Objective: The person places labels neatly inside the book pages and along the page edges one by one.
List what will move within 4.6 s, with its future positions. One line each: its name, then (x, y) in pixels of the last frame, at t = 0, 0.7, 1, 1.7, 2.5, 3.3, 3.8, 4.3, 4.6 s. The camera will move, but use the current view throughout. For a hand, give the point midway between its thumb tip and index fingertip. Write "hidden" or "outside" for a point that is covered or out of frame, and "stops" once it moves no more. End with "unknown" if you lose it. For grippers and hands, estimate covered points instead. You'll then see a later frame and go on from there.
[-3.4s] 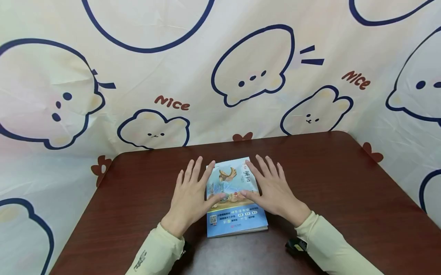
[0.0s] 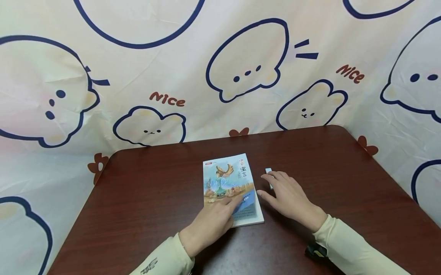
blue-covered paperback book: (231, 189) (231, 190) (228, 191) (222, 192) (212, 193) stops
left hand: (234, 205) (216, 196) (208, 196) (192, 198) (196, 210) (205, 202) (206, 193) stops
right hand: (256, 185) (249, 195) (250, 202) stops

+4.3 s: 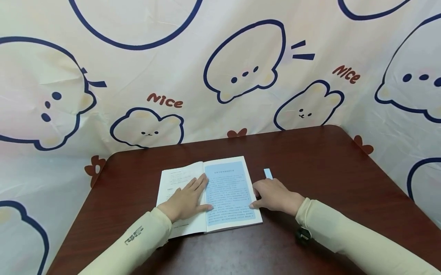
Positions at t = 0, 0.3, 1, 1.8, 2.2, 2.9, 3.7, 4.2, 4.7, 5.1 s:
right hand: (250, 203) (250, 203) (251, 201) (252, 194) (257, 189) (267, 181) stops

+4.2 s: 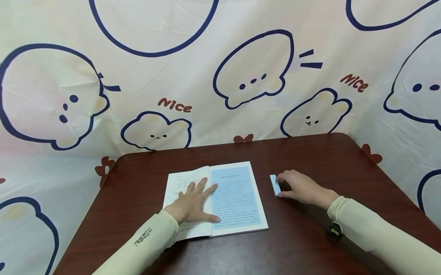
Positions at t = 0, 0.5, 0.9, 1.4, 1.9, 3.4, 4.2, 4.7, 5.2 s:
right hand: (273, 188) (272, 189) (271, 189) (271, 188) (272, 186) (268, 184) (268, 178) stops

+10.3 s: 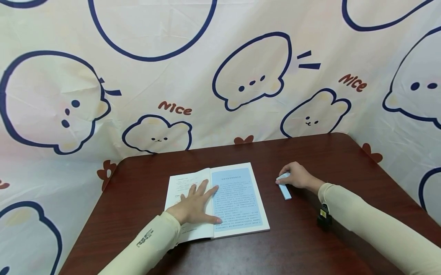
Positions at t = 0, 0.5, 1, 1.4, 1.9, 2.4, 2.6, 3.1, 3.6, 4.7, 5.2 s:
single light blue sticky label: (283, 176) (285, 175) (285, 175) (285, 171) (285, 168) (282, 167) (282, 167) (275, 168) (272, 167) stops
right hand: (273, 180) (275, 180) (275, 179) (277, 177) (276, 173) (276, 167) (276, 168) (272, 171) (270, 168) (266, 170) (266, 171)

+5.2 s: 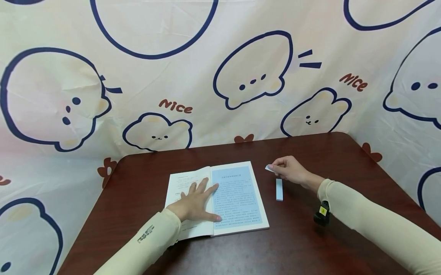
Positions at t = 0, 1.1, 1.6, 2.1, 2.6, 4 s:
single light blue sticky label: (270, 168) (266, 169) (260, 170) (254, 171) (250, 174) (248, 176)
right hand: (266, 170) (260, 169) (254, 170) (248, 173) (244, 175) (242, 178)

